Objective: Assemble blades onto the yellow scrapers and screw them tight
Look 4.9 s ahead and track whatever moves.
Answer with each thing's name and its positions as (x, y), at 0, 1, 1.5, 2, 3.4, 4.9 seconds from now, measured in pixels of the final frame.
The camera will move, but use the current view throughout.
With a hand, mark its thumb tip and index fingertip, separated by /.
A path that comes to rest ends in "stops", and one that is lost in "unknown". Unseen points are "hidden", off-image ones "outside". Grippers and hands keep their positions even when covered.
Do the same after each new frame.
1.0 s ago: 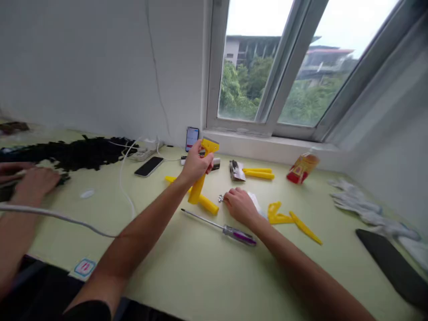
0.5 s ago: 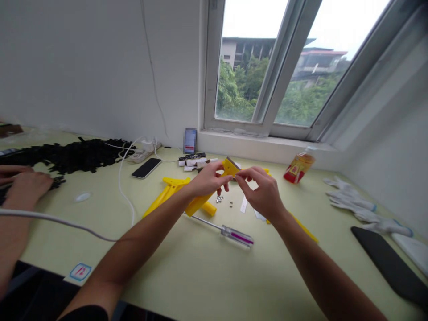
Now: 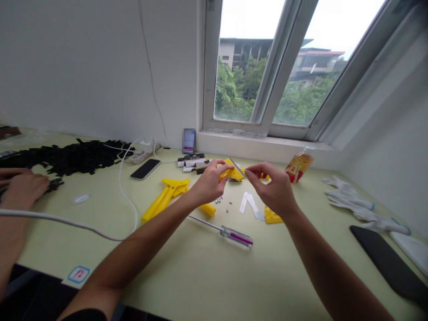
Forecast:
yellow scraper with fitted blade: (223, 177) (227, 176) (209, 184) (218, 190) (223, 198) (208, 179)
purple-handled screwdriver: (222, 230) (222, 230) (222, 230) (222, 230) (222, 230) (279, 175)
small metal screw: (227, 211) (227, 211) (230, 208) (243, 173) hidden hidden
left hand: (226, 178)/(235, 168) (225, 180)/(236, 174) (227, 173)/(228, 167) (235, 177)/(231, 171) (243, 189)/(238, 180) (222, 163)/(212, 157)
right hand: (247, 172)/(247, 173) (246, 169)/(248, 166) (233, 209)/(231, 211) (244, 174)/(244, 176) (239, 176)/(242, 172) (307, 164)/(303, 161)

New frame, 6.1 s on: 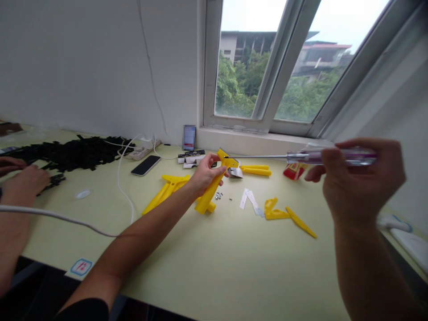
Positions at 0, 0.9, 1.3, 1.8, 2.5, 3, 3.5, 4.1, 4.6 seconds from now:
yellow scraper with fitted blade: (214, 183) (205, 173) (203, 173) (202, 173) (204, 172) (205, 173) (205, 176) (203, 174) (199, 171)
purple-handled screwdriver: (292, 157) (277, 154) (275, 153) (272, 152) (271, 153) (273, 158) (269, 158) (265, 157) (262, 156)
left hand: (231, 167)/(220, 161) (219, 156)/(210, 149) (218, 156)/(208, 149) (218, 156)/(209, 150) (217, 156)/(209, 149) (218, 157)/(211, 149) (219, 158)/(212, 153) (214, 153)/(209, 151) (210, 151)/(205, 148)
right hand: (318, 150)/(338, 147) (305, 153)/(307, 142) (303, 153)/(309, 142) (297, 154)/(300, 145) (296, 153)/(297, 149) (301, 153)/(300, 150) unknown

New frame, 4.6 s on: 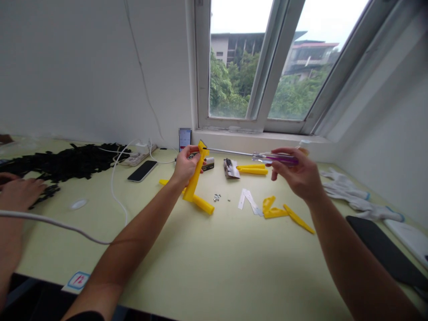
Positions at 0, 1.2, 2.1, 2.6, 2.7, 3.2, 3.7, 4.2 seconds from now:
yellow scraper with fitted blade: (195, 174) (220, 184) (237, 171) (246, 164) (257, 156) (263, 156) (274, 160) (250, 149)
purple-handled screwdriver: (255, 156) (220, 231) stops
black and white cardboard sleeve: hidden hidden (205, 165) (211, 164) (219, 147) (248, 167) (241, 174) (230, 155)
left hand: (205, 153)/(200, 151) (231, 171)/(217, 173) (202, 172)/(200, 161) (204, 155)/(204, 154) (210, 154)/(208, 145) (234, 166)/(231, 161) (240, 164)/(239, 165) (223, 152)/(224, 152)
right hand: (272, 164)/(273, 151) (217, 198)/(214, 190) (234, 183)/(235, 182) (240, 174)/(240, 172) (249, 166)/(250, 164) (256, 160)/(253, 161) (247, 166)/(249, 163) (262, 165)/(255, 151)

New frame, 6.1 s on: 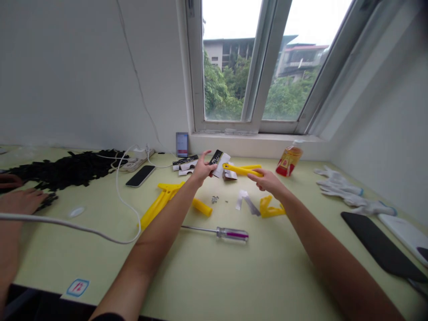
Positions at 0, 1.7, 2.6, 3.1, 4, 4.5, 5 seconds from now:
yellow scraper with fitted blade: (237, 169) (243, 176) stops
black and white cardboard sleeve: (219, 164) (217, 177) stops
yellow scraper body: (161, 204) (161, 204) (165, 195) (208, 169) (202, 173) (203, 175) (204, 176)
left hand: (218, 166)/(214, 156) (233, 304)/(274, 274) (173, 194)/(172, 190) (216, 158)/(212, 156) (211, 159)/(208, 160) (214, 162)/(212, 163) (216, 163)/(212, 165)
right hand: (247, 174)/(248, 175) (240, 199)/(239, 202) (218, 203)/(213, 202) (218, 202)/(215, 202) (228, 196)/(225, 196) (248, 203)/(244, 193) (249, 204)/(245, 196)

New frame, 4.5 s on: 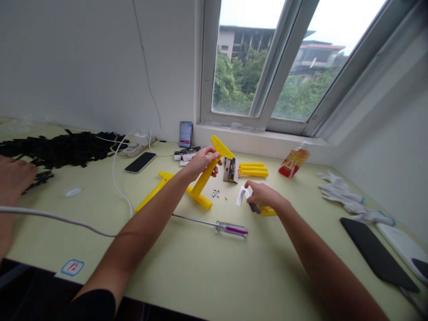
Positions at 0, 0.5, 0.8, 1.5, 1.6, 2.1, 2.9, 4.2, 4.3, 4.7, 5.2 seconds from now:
yellow scraper body: (210, 167) (211, 168) (211, 169) (212, 170) (211, 172) (226, 195) (229, 195) (221, 196) (222, 196) (221, 196) (204, 179)
gray metal blade: (255, 207) (254, 207) (254, 208) (248, 203) (250, 197) (247, 171) (247, 172) (239, 169) (239, 170) (240, 170) (220, 152)
left hand: (220, 155)/(218, 156) (222, 156)/(218, 158) (222, 157)/(219, 159) (223, 159)/(220, 160) (224, 160)/(221, 162) (244, 181)/(243, 178) (244, 184)/(243, 178) (243, 170)/(241, 180) (244, 171)/(241, 180) (247, 174)/(241, 183) (223, 150)/(218, 159)
right hand: (249, 200)/(245, 190) (250, 201)/(246, 193) (250, 203)/(247, 193) (248, 200)/(243, 196) (250, 194)/(246, 192) (250, 171)/(250, 164) (247, 171)/(250, 162) (243, 177)/(243, 164) (243, 178)/(243, 164) (244, 179)/(243, 165) (231, 194)/(227, 194)

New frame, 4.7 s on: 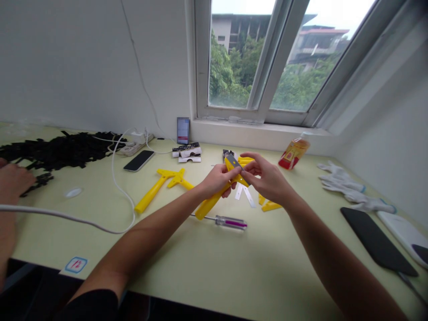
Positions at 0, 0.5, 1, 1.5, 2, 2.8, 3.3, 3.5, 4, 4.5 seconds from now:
yellow scraper body: (217, 191) (200, 174) (199, 173) (198, 176) (200, 179) (210, 188) (218, 191) stops
gray metal blade: (235, 163) (215, 146) (214, 147) (213, 150) (217, 154) (229, 163) (232, 165) (230, 164) (233, 165) (236, 166)
yellow plastic clamp plate: hidden (264, 193) (264, 193) (261, 195) (264, 171) (244, 160) (245, 165) (238, 167) (234, 170) (234, 168)
left hand: (244, 168)/(238, 177) (219, 144)/(214, 153) (216, 146)/(213, 153) (216, 149)/(213, 157) (218, 153)/(217, 163) (230, 167)/(231, 173) (234, 177)/(235, 172) (237, 178)/(236, 173) (240, 175)/(239, 174) (240, 167)/(237, 173)
right hand: (241, 173)/(239, 158) (229, 188)/(226, 188) (216, 190)/(213, 189) (268, 199)/(261, 189) (265, 176)/(264, 178) (249, 166)/(246, 164) (247, 168)/(243, 165) (244, 169)/(241, 166) (241, 172)/(237, 170) (241, 167)/(239, 164)

